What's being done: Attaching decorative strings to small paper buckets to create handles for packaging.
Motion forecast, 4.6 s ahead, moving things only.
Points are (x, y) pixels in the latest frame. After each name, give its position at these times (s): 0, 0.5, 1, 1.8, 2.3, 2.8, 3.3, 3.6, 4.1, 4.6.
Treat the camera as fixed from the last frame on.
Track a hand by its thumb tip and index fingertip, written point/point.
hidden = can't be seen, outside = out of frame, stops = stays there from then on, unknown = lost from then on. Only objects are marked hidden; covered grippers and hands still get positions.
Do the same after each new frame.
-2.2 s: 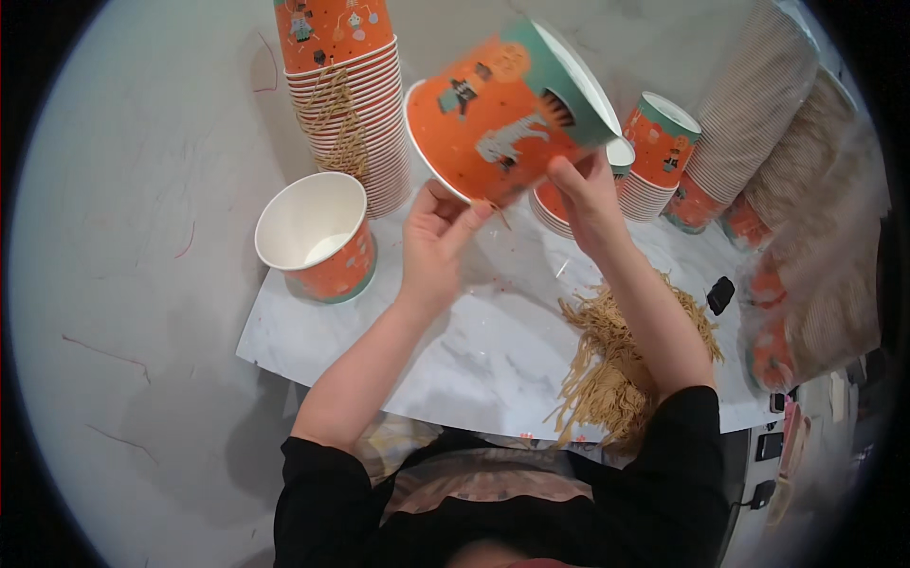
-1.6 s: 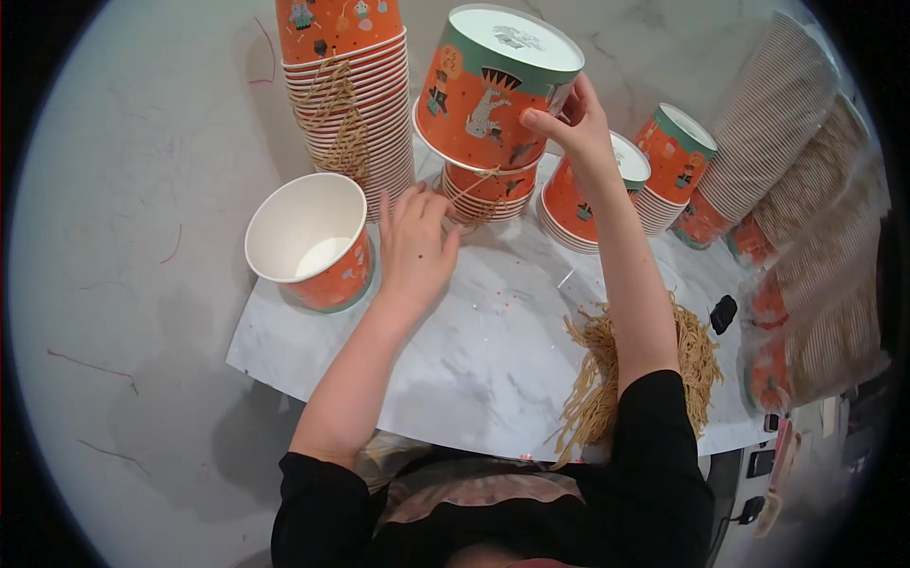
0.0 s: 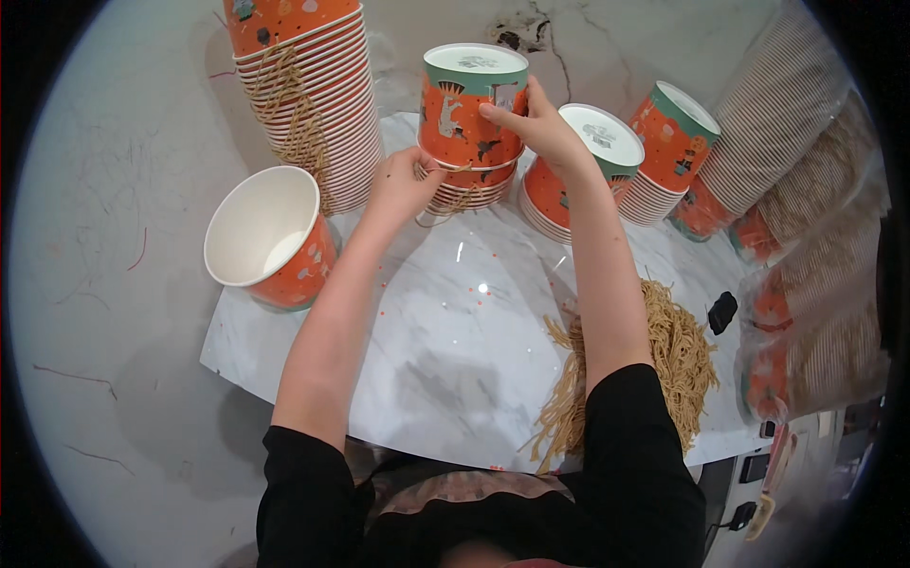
tan string: hidden hidden hidden hidden hidden hidden (439, 255) (474, 236) (466, 331) (465, 266)
left hand: (442, 172)/(428, 171) (448, 179)/(431, 178) (430, 202)/(406, 186) outside outside (548, 366)/(586, 350) (471, 292)/(492, 292) (423, 252)/(454, 246) (449, 285)/(443, 285) (433, 263)/(427, 262)
right hand: (479, 108)/(516, 74) (464, 107)/(502, 62) (466, 105)/(493, 65) (655, 310)/(655, 304) (650, 284)/(657, 285) (619, 266)/(624, 263) (463, 236)/(473, 236) (500, 236)/(500, 242) (448, 303)/(427, 252) (441, 281)/(447, 282)

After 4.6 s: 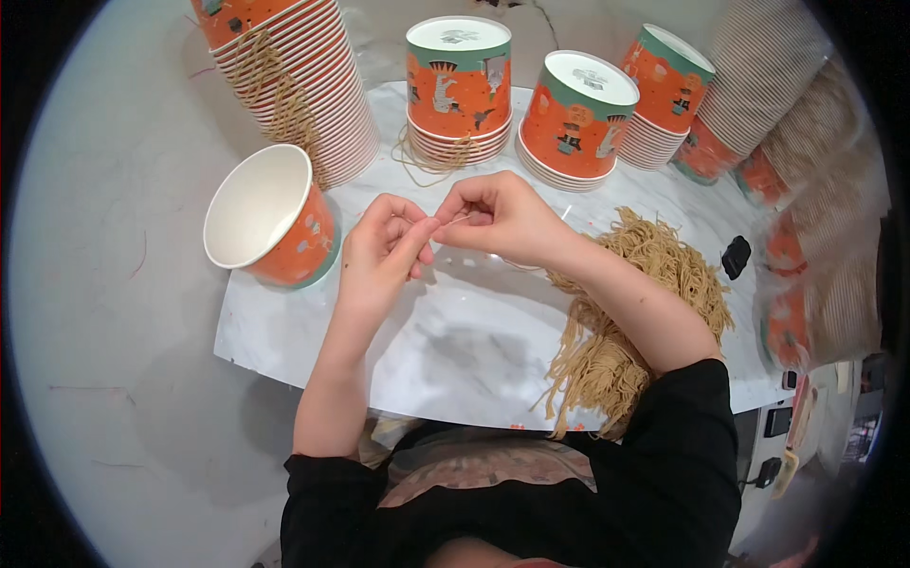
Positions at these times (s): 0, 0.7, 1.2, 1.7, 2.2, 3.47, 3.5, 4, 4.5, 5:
orange paper bucket with green base: (272, 216) (270, 203) (469, 218) (478, 202) (457, 206) (458, 213) (458, 214) (465, 217) (447, 260) (446, 279)
tan string: (462, 219) (469, 199) (464, 190) (468, 207) (474, 213) (472, 210) (472, 211) (485, 207) (447, 229) (452, 256)
left hand: (430, 220)/(423, 219) (319, 211)/(294, 192) (448, 236)/(426, 202) (477, 251)/(444, 193) (491, 253)/(461, 192) (455, 221)/(468, 204) (456, 221)/(468, 205) (460, 229)/(482, 219) (434, 257)/(431, 249) (471, 277)/(450, 244)
right hand: (439, 236)/(446, 237) (456, 206)/(453, 202) (474, 199)/(475, 181) (498, 217)/(485, 206) (497, 220)/(490, 210) (496, 220)/(487, 207) (496, 220)/(486, 208) (505, 212)/(487, 193) (474, 238)/(467, 216) (472, 271)/(470, 255)

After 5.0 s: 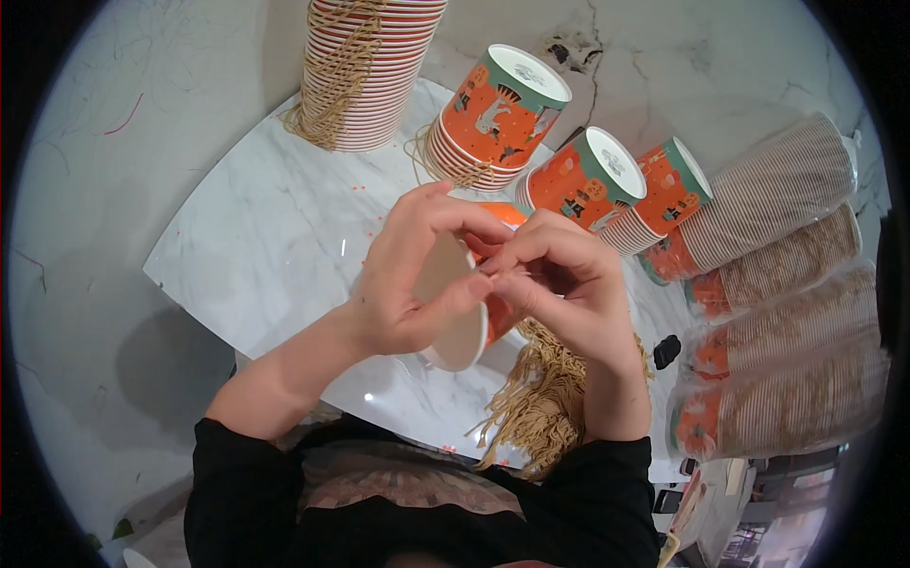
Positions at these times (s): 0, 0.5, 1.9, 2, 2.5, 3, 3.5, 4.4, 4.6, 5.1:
orange paper bucket with green base: (476, 284) (496, 289) (500, 295) (500, 296) (500, 298) (502, 297) (503, 294) (498, 290) (505, 284) (505, 293)
tan string: (481, 266) (496, 271) (491, 263) (487, 267) (488, 271) (489, 277) (501, 274) stops
left hand: (489, 291)/(489, 253) (478, 285)/(490, 270) (482, 284)/(481, 275) (489, 291)/(481, 268) (485, 284)/(499, 231) (486, 274)/(512, 241) (487, 284)/(499, 257) (479, 267)/(476, 279) (480, 264)/(487, 275) (485, 276)/(491, 264)
right hand: (494, 286)/(495, 270) (510, 273)/(506, 265) (512, 267)/(508, 253) (503, 264)/(503, 251) (510, 275)/(509, 262) (515, 278)/(516, 262) (534, 269)/(536, 257) (501, 288)/(519, 275) (507, 286)/(520, 277) (515, 279)/(517, 258)

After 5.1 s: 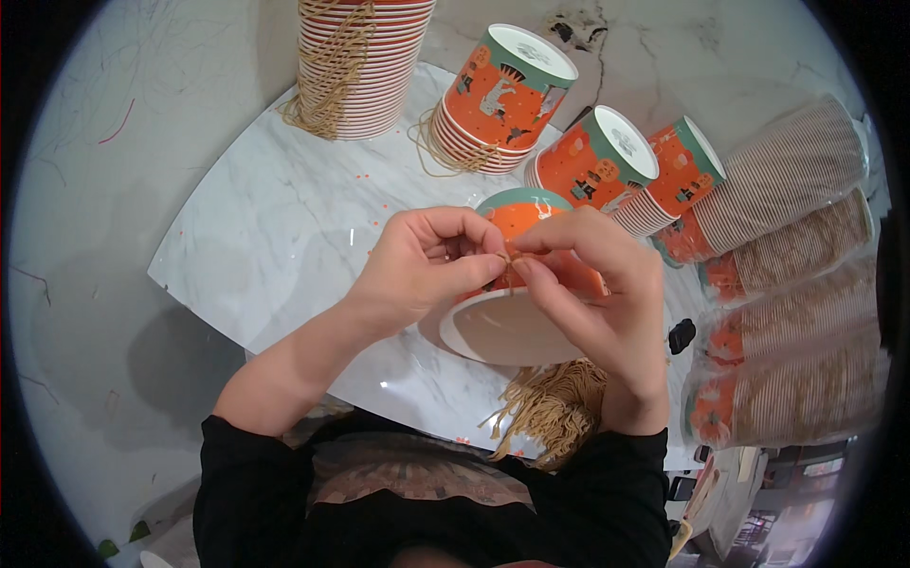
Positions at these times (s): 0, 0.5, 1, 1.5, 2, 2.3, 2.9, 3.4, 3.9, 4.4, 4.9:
orange paper bucket with green base: (516, 281) (512, 295) (514, 299) (511, 297) (512, 297) (510, 297) (512, 295) stops
tan string: (509, 263) (509, 267) (502, 258) (500, 256) (510, 249) (510, 242) (499, 255) (499, 233) (512, 238) (509, 246) (503, 268)
left hand: (495, 264)/(502, 251) (488, 267)/(497, 257) (491, 259)/(477, 243) (482, 259)/(482, 249) (497, 253)/(488, 241) (489, 250)/(488, 238) (483, 235)/(476, 221) (487, 251)/(481, 243) (493, 255)/(496, 243) (487, 261)/(475, 221) (495, 254)/(449, 232)
right hand: (526, 267)/(529, 244) (527, 275)/(525, 263) (523, 271)/(521, 260) (515, 263)/(523, 247) (531, 238)/(532, 236) (529, 224)/(524, 219) (507, 244)/(509, 245) (518, 231)/(519, 230) (544, 221)/(546, 207) (551, 241)/(536, 209) (529, 265)/(525, 254)

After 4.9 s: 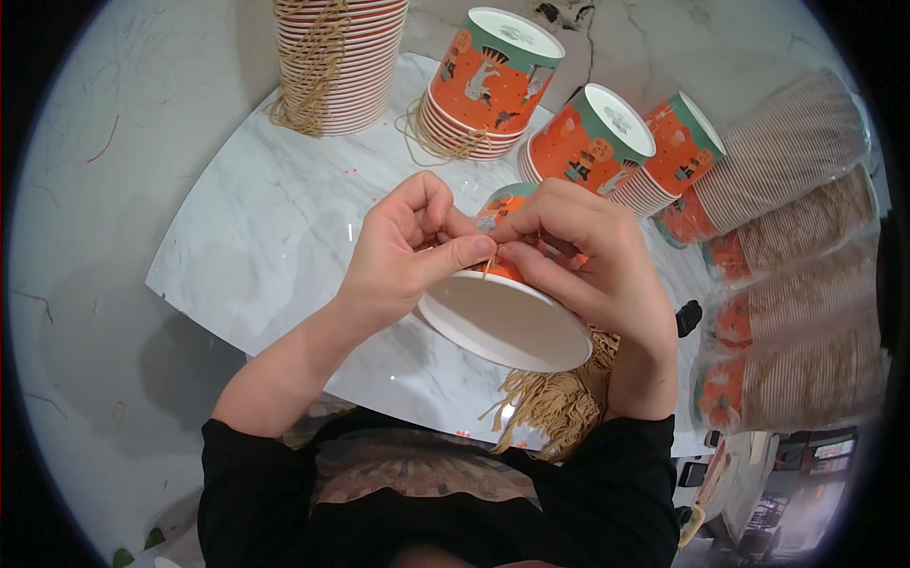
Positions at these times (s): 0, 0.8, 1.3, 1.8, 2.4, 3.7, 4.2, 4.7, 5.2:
tan string: (492, 256) (507, 248) stops
left hand: (484, 242)/(435, 221) (480, 252)/(438, 221) (485, 261)/(436, 227) (484, 257)/(436, 231) (491, 262)/(450, 239) (496, 249)/(506, 237) (500, 257)/(502, 250) (498, 244)/(493, 245) (489, 246)/(487, 244)
right hand: (518, 252)/(514, 240) (541, 248)/(540, 233) (542, 223)/(544, 206) (550, 246)/(552, 226) (529, 249)/(536, 233) (520, 237)/(525, 226) (524, 247)/(527, 230) (517, 230)/(525, 216) (551, 260)/(551, 238)

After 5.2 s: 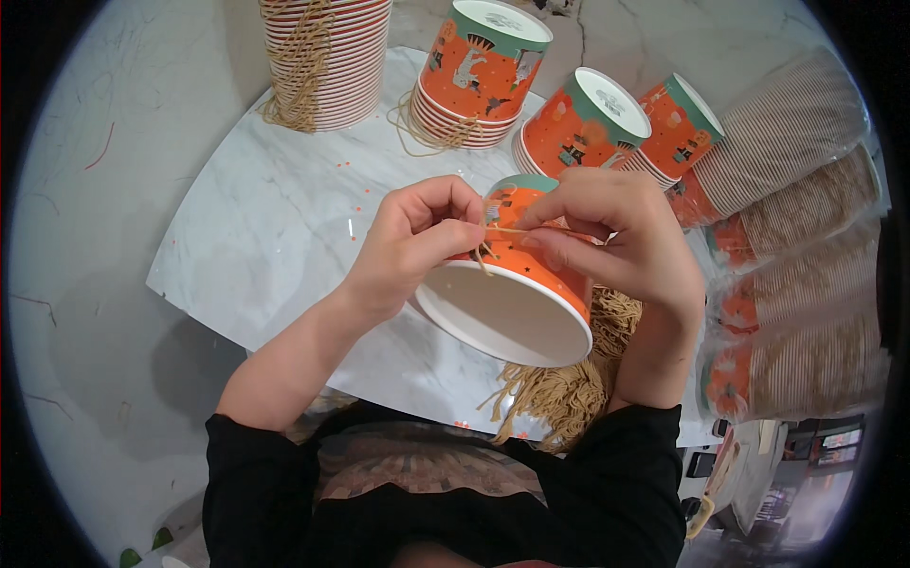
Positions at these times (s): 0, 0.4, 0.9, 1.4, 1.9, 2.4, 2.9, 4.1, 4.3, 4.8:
orange paper bucket with green base: (509, 274) (516, 280) (524, 276) (528, 263) (530, 263) (523, 215) (462, 182) (520, 195) (520, 193) (529, 196)
tan string: (499, 231) (511, 230) (513, 206) (519, 196) (522, 192) (523, 182) (565, 159) (509, 156) (508, 157) (535, 143)
left hand: (478, 231)/(476, 228) (497, 247)/(500, 240) (503, 251)/(490, 258) (509, 245)/(497, 246) (531, 258)/(503, 254) (470, 219)/(466, 188) (367, 184)/(364, 168) (489, 223)/(513, 238) (495, 229)/(512, 251) (505, 242)/(500, 188)
right hand: (541, 242)/(540, 221) (539, 225)/(541, 208) (532, 185)/(538, 176) (542, 179)/(548, 166) (539, 172)/(542, 163) (566, 154)/(574, 134) (691, 140)/(630, 144) (521, 236)/(511, 213) (525, 240)/(515, 220) (611, 193)/(615, 185)

